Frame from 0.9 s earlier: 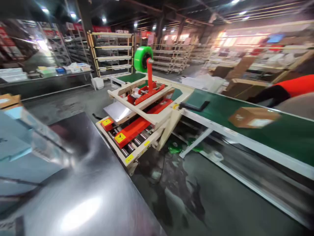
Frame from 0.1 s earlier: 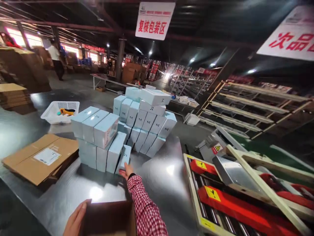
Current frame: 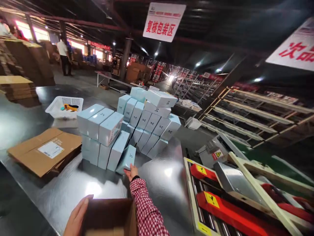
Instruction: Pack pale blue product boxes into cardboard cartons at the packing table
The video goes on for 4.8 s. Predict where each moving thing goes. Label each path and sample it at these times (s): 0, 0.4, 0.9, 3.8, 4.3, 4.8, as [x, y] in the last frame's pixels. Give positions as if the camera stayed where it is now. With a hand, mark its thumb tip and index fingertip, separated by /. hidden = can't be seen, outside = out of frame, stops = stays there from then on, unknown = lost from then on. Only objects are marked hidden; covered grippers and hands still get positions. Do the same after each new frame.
pale blue product box: [127, 159] [141, 197] outside hidden hidden hidden
open brown cardboard carton: [109, 218] [112, 226] [118, 235] hidden hidden hidden
folded cardboard carton with white label: [46, 150] [46, 150] hidden outside [90, 203] [93, 222]
left hand: [88, 200]/[93, 197] [102, 196]/[108, 196] unknown
right hand: [130, 161]/[128, 165] [162, 207]/[157, 202] outside/[139, 215] [108, 210]/[103, 187] outside/[99, 225] [131, 186]/[124, 182]

